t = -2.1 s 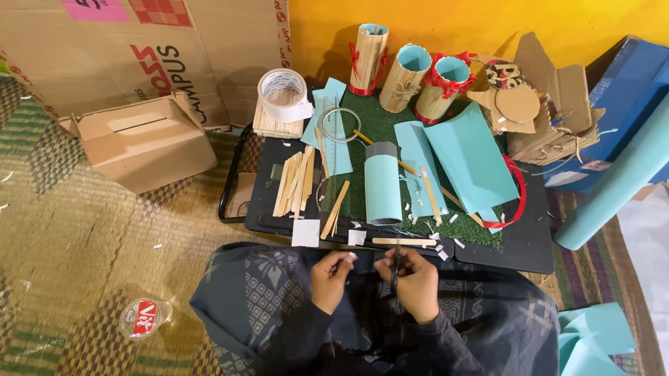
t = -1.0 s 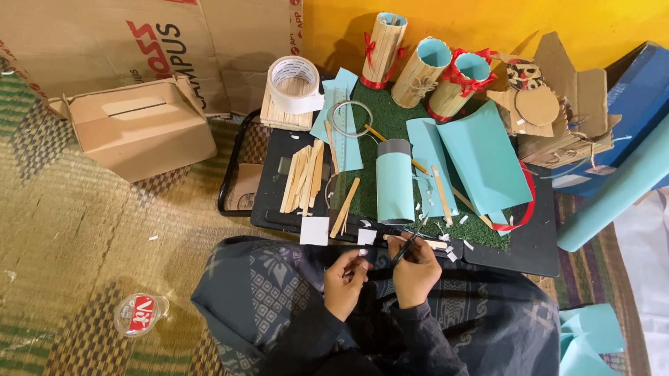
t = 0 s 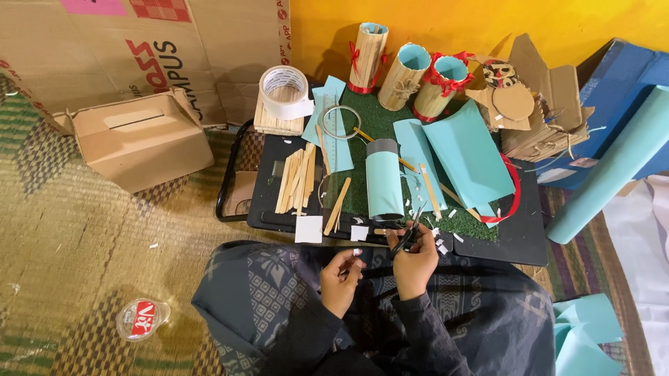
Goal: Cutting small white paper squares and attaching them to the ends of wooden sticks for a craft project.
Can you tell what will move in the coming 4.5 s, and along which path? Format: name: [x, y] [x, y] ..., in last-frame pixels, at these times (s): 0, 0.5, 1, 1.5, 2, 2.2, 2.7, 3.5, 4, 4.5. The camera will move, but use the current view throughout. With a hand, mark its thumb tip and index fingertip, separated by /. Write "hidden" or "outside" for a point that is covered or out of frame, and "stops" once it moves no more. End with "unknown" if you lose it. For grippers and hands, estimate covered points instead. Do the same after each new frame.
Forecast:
black-handled scissors: [408, 236] [424, 242] [413, 256] [414, 258] [414, 271] [401, 281] [414, 285] [414, 274] [411, 234] [404, 236]
tiny white paper square: [356, 252] [358, 252] [364, 254] [363, 256] [355, 263] [363, 266] [376, 275] [380, 270] hidden hidden
left hand: [360, 265]/[361, 253] [360, 263]/[361, 253] [379, 273]/[370, 254] [380, 275]/[370, 257] [367, 284]/[360, 266] [372, 295]/[367, 269] [375, 297]/[377, 275] [362, 288]/[371, 285] [354, 264]/[353, 263] [353, 262]/[354, 260]
right hand: [390, 234]/[408, 223] [401, 242]/[411, 232] [385, 265]/[393, 249] [395, 266]/[391, 254] [387, 283]/[392, 263] [376, 292]/[385, 268] [390, 286]/[401, 266] [385, 290]/[386, 273] [388, 231]/[400, 225] [386, 236]/[397, 227]

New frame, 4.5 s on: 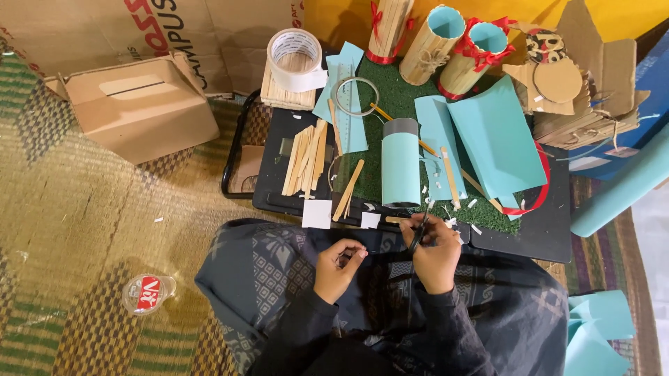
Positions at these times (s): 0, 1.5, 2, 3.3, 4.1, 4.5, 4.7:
black-handled scissors: [420, 230] [474, 259] [436, 239] [515, 275] [497, 300] [494, 301] [484, 297]
wooden craft stick: [408, 220] [408, 220] [414, 218] [410, 260] [400, 273] [400, 276] [402, 280]
left hand: [363, 253]/[364, 251] [391, 231]/[412, 214] [393, 230]/[409, 222] [398, 260]/[399, 253] [397, 293]/[397, 281] [395, 297]/[396, 285] [409, 309]/[409, 300]
right hand: [400, 229]/[412, 220] [448, 244]/[461, 241] [410, 231]/[425, 221] [478, 278]/[493, 263] [458, 301]/[480, 285] [456, 302]/[477, 286] [452, 295]/[474, 284]

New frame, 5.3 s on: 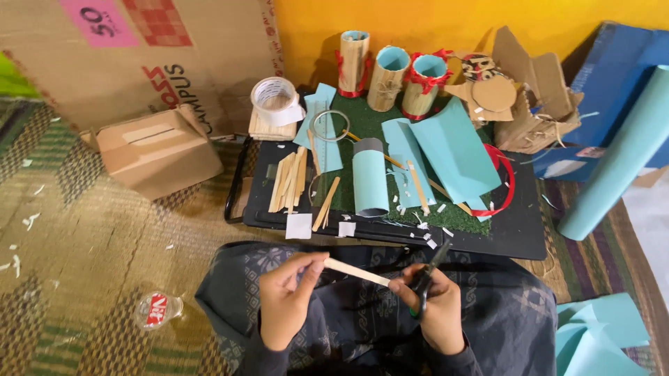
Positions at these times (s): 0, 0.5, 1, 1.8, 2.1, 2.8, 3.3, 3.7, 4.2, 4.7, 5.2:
black-handled scissors: [426, 277] [414, 303] [404, 297] [408, 282] [409, 286] [440, 258] [450, 294] [455, 331] [411, 336] [377, 297] [371, 286]
wooden craft stick: [358, 273] [347, 277] [345, 276] [358, 255] [362, 253] [422, 201] stops
left hand: [322, 268]/[327, 253] [323, 265]/[318, 248] [326, 269]/[325, 255] [373, 282]/[375, 276] [375, 280]/[376, 272] [333, 236]/[335, 234] [336, 231]/[336, 234] [340, 230]/[339, 237] [343, 230]/[340, 245] [340, 241]/[326, 272] [310, 216]/[307, 212]
right hand: [394, 288]/[404, 274] [378, 308]/[394, 297] [371, 308]/[383, 297] [380, 292]/[390, 280] [384, 297]/[392, 281] [421, 254]/[438, 254] [429, 292]/[445, 290] [433, 330]/[449, 325] [393, 340]/[403, 328] [366, 316]/[365, 291] [357, 305]/[361, 285]

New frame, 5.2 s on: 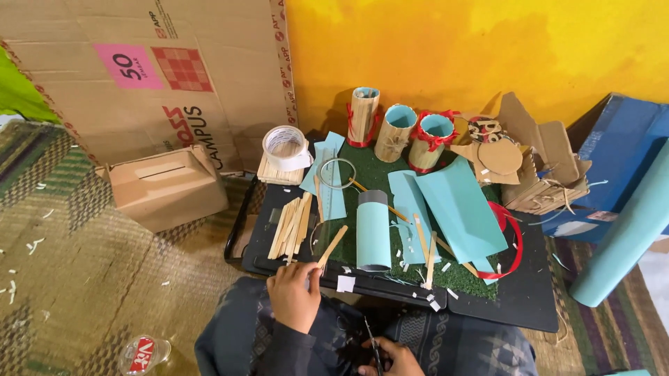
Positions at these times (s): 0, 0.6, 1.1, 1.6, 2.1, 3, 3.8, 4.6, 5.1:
black-handled scissors: [375, 350] [375, 355] [382, 356] [383, 362] [383, 350] [357, 335] [348, 330] stops
wooden craft stick: [331, 248] [318, 228] [403, 290] [412, 294] [387, 288] stops
left hand: [318, 272]/[315, 267] [311, 258]/[308, 253] [369, 298]/[379, 289] [380, 294]/[386, 284] [337, 303]/[336, 305] [342, 296]/[345, 298] stops
right hand: [359, 371]/[364, 346] [362, 373]/[367, 352] outside/[377, 355] outside/[379, 360] [367, 369]/[374, 348] [344, 343]/[345, 338] [331, 337]/[333, 334] [335, 337]/[336, 349] [336, 333]/[335, 335]

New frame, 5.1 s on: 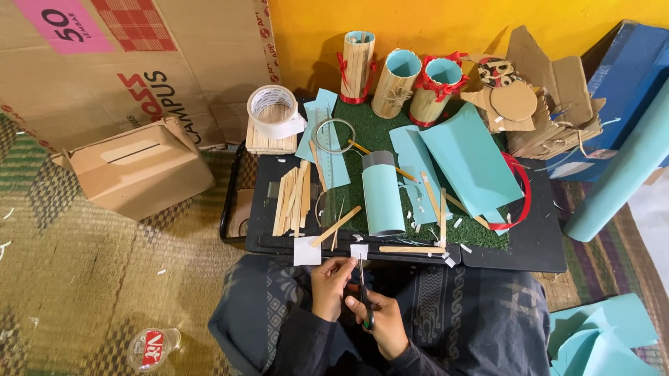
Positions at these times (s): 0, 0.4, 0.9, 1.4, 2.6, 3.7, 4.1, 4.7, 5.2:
black-handled scissors: [364, 292] [383, 301] [403, 265] [401, 258] [402, 260] [375, 302] [362, 296] stops
right hand: [351, 300]/[349, 301] [374, 320]/[370, 303] [410, 290]/[405, 276] [398, 280]/[396, 271] [399, 282]/[396, 267] [365, 313]/[362, 303] [349, 303]/[347, 297] stops

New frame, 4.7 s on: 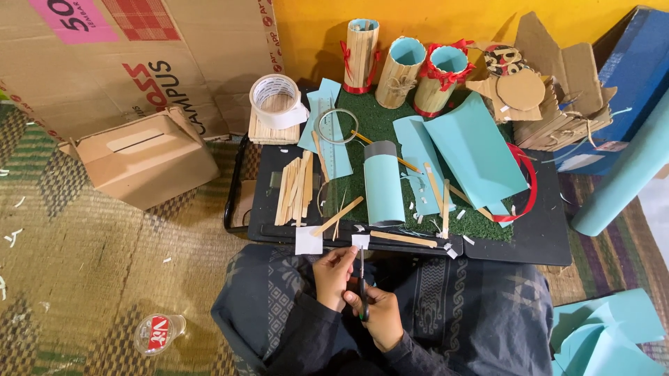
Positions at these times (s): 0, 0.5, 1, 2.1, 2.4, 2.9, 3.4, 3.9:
black-handled scissors: [363, 284] [362, 284] [364, 291] [387, 256] [387, 257] [390, 260] [387, 258] [393, 260]
right hand: [348, 295]/[347, 291] [348, 293]/[346, 291] [350, 298]/[346, 296] [367, 256]/[380, 248] [369, 254]/[382, 247] [373, 254]/[382, 249] [371, 253]/[381, 247] [375, 256]/[389, 250]

